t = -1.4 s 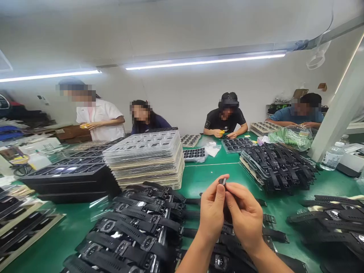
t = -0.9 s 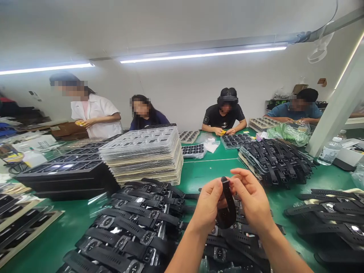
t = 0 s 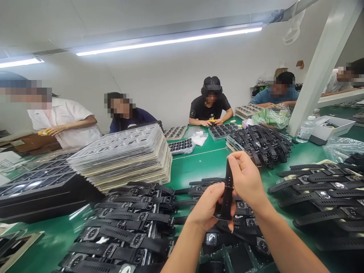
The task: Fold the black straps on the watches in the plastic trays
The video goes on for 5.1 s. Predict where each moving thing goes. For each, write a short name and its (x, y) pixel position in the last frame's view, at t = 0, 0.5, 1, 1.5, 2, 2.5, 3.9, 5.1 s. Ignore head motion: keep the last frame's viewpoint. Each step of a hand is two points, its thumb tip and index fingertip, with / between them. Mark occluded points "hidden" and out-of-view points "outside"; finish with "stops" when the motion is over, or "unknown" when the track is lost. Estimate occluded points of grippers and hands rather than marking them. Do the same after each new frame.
black smartwatch with black strap: (225, 206) (228, 205) (217, 183) (211, 182) (207, 185) (202, 189) (229, 205) (225, 209)
left hand: (224, 182)/(239, 195) (230, 188)/(240, 202) (221, 183)/(224, 180) (212, 188)/(218, 181) (211, 184)/(213, 182) (191, 176)/(193, 174) (229, 211)/(225, 197) (223, 209)/(224, 198)
right hand: (230, 156)/(228, 162) (234, 152)/(232, 158) (215, 168)/(216, 174) (221, 162)/(217, 168) (215, 175)/(207, 176) (206, 190)/(198, 167) (237, 196)/(232, 185) (233, 203)/(228, 204)

